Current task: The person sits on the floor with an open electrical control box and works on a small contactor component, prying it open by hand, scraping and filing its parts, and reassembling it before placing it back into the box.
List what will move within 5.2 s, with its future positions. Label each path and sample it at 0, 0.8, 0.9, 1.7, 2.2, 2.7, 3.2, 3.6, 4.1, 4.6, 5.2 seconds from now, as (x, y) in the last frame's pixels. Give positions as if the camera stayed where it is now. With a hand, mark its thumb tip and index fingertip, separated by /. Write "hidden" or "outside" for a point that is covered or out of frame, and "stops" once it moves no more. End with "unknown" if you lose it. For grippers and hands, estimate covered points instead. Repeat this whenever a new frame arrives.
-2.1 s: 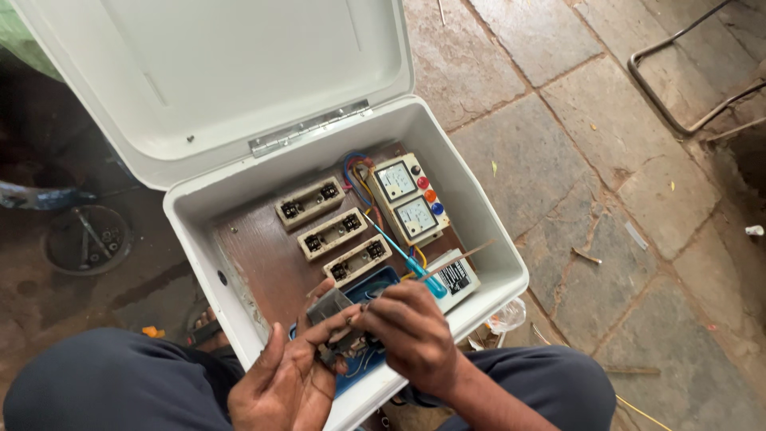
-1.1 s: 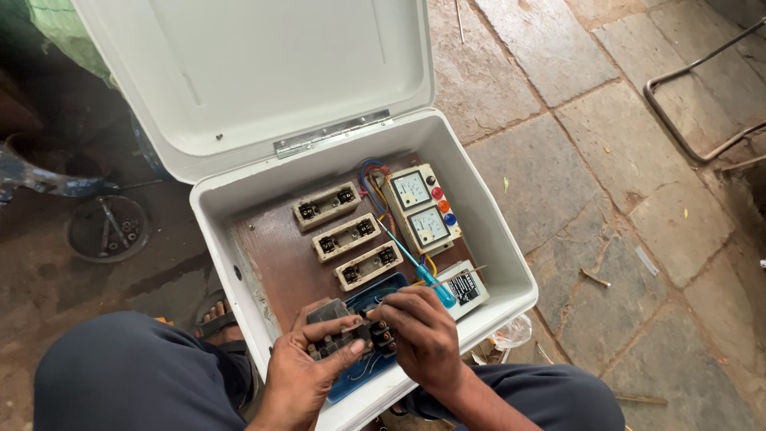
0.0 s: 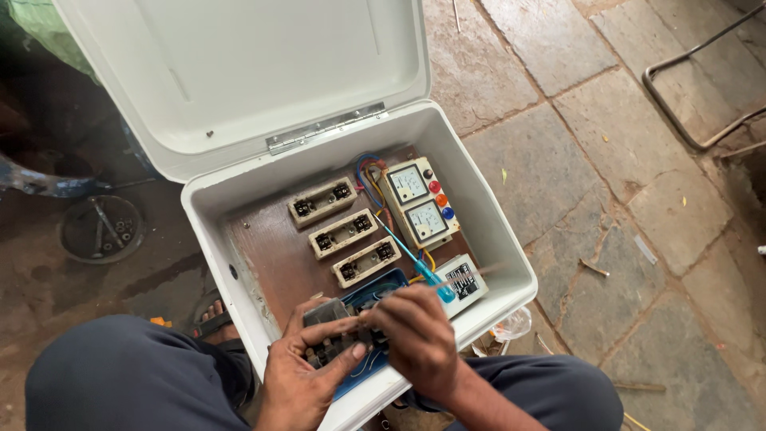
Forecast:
grey and beige contactor component: (332, 329) (315, 347) (315, 352) (312, 367) (313, 373) (310, 378) (303, 378) (303, 380) (358, 411) outside outside
flat metal file: (437, 290) (421, 312) (422, 309) (421, 342) (425, 347) (423, 356) (419, 351) (405, 345) (456, 400) outside outside
left hand: (362, 350)/(357, 327) (348, 362)/(343, 342) (348, 366)/(344, 346) (345, 384)/(340, 363) (346, 389)/(340, 366) (343, 394)/(337, 371) (336, 396)/(331, 373) (332, 391)/(326, 366) (325, 412)/(360, 381) outside/(406, 418) outside
right hand: (384, 322)/(373, 307) (362, 356)/(350, 338) (369, 355)/(355, 338) (364, 383)/(351, 367) (368, 380)/(354, 369) (368, 383)/(354, 371) (358, 391)/(346, 378) (411, 337)/(406, 328) (431, 378)/(426, 366) outside/(405, 408) outside

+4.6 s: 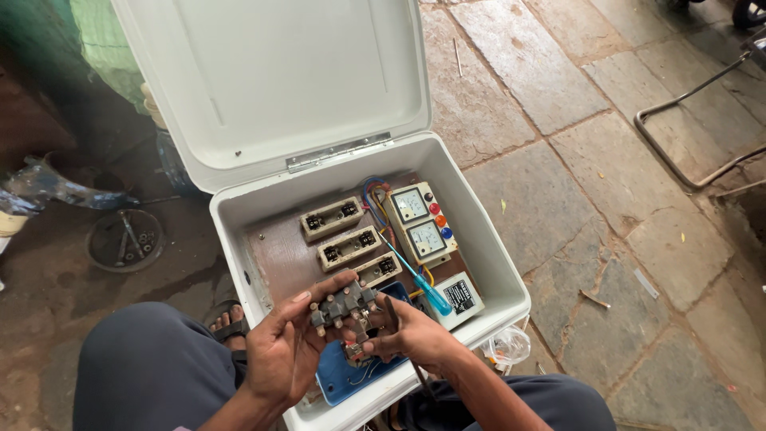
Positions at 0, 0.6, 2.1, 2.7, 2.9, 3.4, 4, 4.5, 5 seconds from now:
grey and beige contactor component: (345, 306) (368, 335) (366, 389) (371, 404) (369, 416) (369, 421) (359, 429) outside outside
flat metal file: (405, 344) (420, 382) (448, 384) (405, 378) (403, 392) (409, 397) (422, 401) (427, 405) (436, 404)
left hand: (298, 296)/(344, 278) (352, 356)/(370, 302) (347, 394)/(353, 341) (351, 390)/(373, 358) (351, 401)/(376, 368) (354, 406)/(376, 376) (351, 395)/(368, 395) (354, 396)/(374, 400) (355, 403)/(370, 399)
right hand: (365, 349)/(355, 304) (374, 358)/(375, 339) (398, 394)/(390, 361) (385, 400)/(389, 370) (383, 419)/(387, 384) (386, 414)/(404, 391) (376, 426)/(374, 410) (383, 415)/(374, 401) (391, 417)/(383, 401)

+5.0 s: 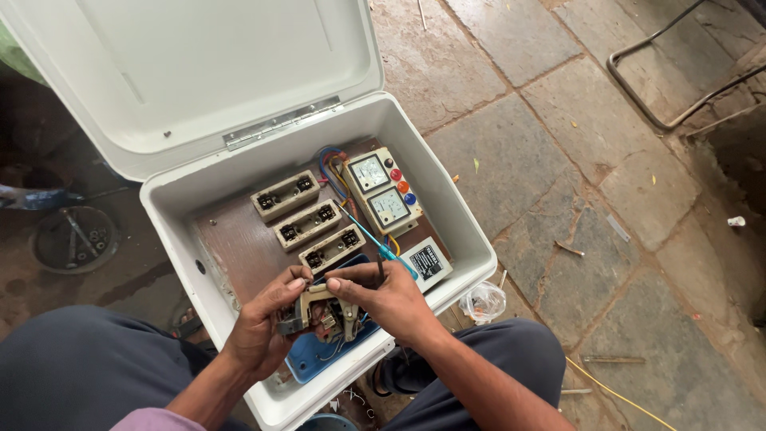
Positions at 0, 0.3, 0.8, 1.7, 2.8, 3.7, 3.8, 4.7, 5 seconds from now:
grey and beige contactor component: (314, 306) (311, 312) (305, 314) (337, 325) (322, 355) (261, 353) (256, 349) (309, 342) (316, 342)
flat metal file: (381, 271) (378, 275) (372, 295) (407, 297) (414, 339) (309, 370) (324, 337) (369, 322) (370, 333)
left hand: (293, 278)/(313, 277) (294, 279)/(313, 280) (292, 280)/(311, 280) (321, 326)/(338, 308) (303, 329)/(328, 321) (239, 341)/(258, 306) (241, 338)/(260, 305) (327, 350)/(305, 295) (328, 350)/(317, 290)
right hand: (332, 285)/(328, 278) (329, 294)/(325, 289) (321, 298)/(318, 286) (364, 314)/(361, 304) (405, 278)/(401, 258) (287, 321)/(293, 313) (297, 308)/(289, 282) (355, 329)/(345, 311) (350, 337)/(343, 319)

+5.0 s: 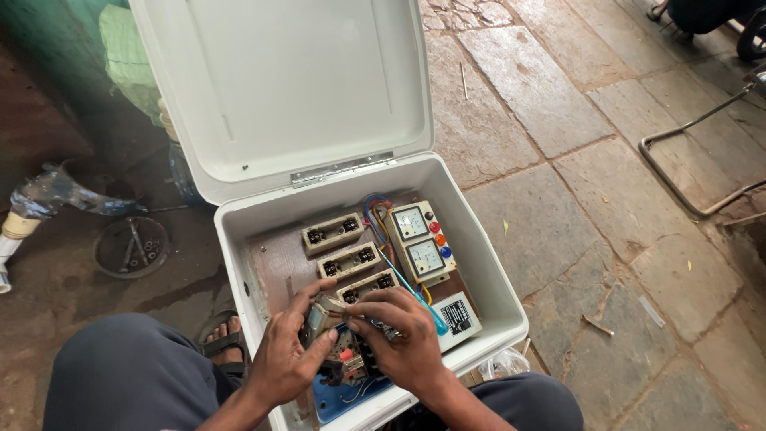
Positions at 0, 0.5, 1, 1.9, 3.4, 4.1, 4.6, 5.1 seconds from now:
grey and beige contactor component: (323, 326) (321, 329) (324, 328) (314, 319) (334, 382) (333, 388) (333, 383) (301, 318)
flat metal file: (373, 323) (350, 316) (346, 317) (366, 317) (285, 396) stops
left hand: (333, 335)/(331, 279) (331, 334)/(319, 278) (334, 334)/(316, 283) (319, 323)/(305, 291) (308, 389)/(333, 351) (309, 400)/(330, 346) (306, 391)/(336, 351) (284, 326)/(315, 291)
right hand: (355, 323)/(351, 304) (351, 325)/(346, 313) (357, 321)/(357, 316) (367, 319)/(370, 316) (360, 371)/(362, 363) (363, 381)/(362, 372) (363, 379)/(363, 368) (337, 333)/(325, 321)

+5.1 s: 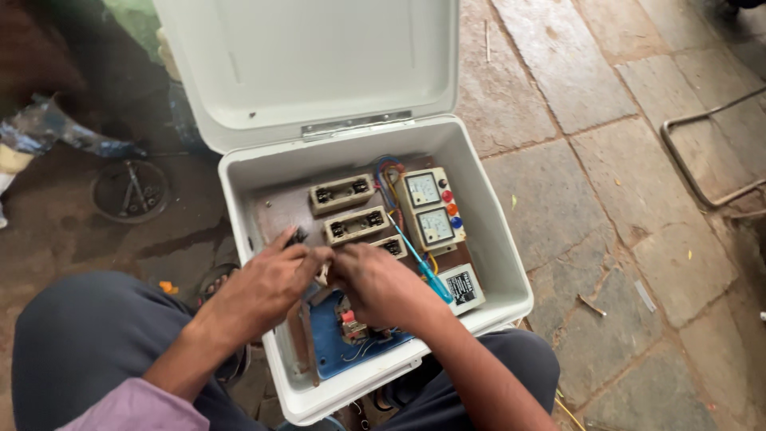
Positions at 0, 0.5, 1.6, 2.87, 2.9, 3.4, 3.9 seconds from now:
grey and beige contactor component: (311, 271) (285, 278) (319, 287) (279, 254) (277, 252) (281, 239) (286, 225)
flat metal file: (305, 338) (305, 338) (305, 338) (305, 338) (305, 338) (305, 338) (354, 329)
small flat metal strip: hidden hidden (339, 273) hidden hidden (376, 274) (394, 274)
left hand: (293, 277)/(327, 244) (256, 281)/(302, 244) (331, 288)/(334, 272) (295, 242)/(275, 226) (296, 239)/(273, 222) (313, 241)/(317, 237) (321, 281)/(337, 275)
right hand: (347, 288)/(335, 275) (327, 268)/(331, 276) (356, 286)/(344, 272) (293, 292)/(296, 288) (293, 292)/(293, 287) (386, 268)/(367, 263) (407, 272)/(390, 267)

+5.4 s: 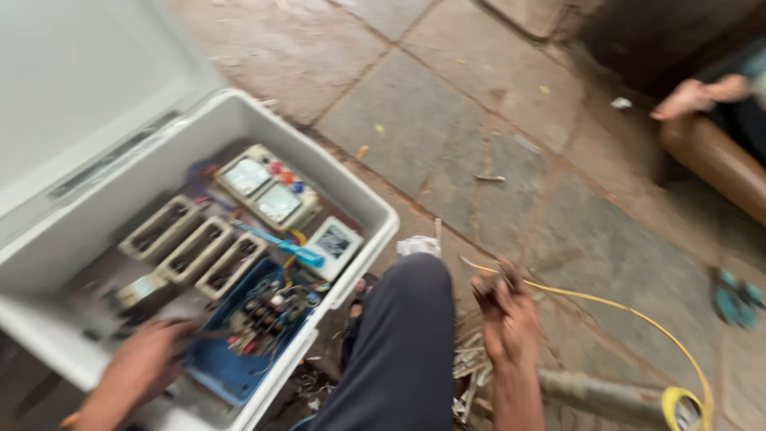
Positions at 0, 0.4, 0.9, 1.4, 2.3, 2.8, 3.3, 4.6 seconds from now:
flat metal file: (203, 335) (140, 298) (231, 313) (336, 332) (329, 287) (341, 312) (307, 285) (307, 290)
small flat metal strip: (509, 277) (376, 276) (295, 305) (271, 315) (306, 272) (299, 267) stops
left hand: (188, 357)/(207, 317) (179, 306)/(168, 276) (245, 309)/(264, 328) (273, 305)/(266, 305) (312, 280)/(305, 263) (303, 270)/(297, 259) (304, 274)/(302, 257) (311, 287)/(305, 258)
right hand: (502, 280)/(502, 260) (379, 284)/(375, 254) (279, 307)/(285, 291) (369, 278)/(355, 281) (333, 261)/(328, 274) (345, 284)/(345, 270) (314, 273)/(320, 247) (316, 275)/(327, 248)

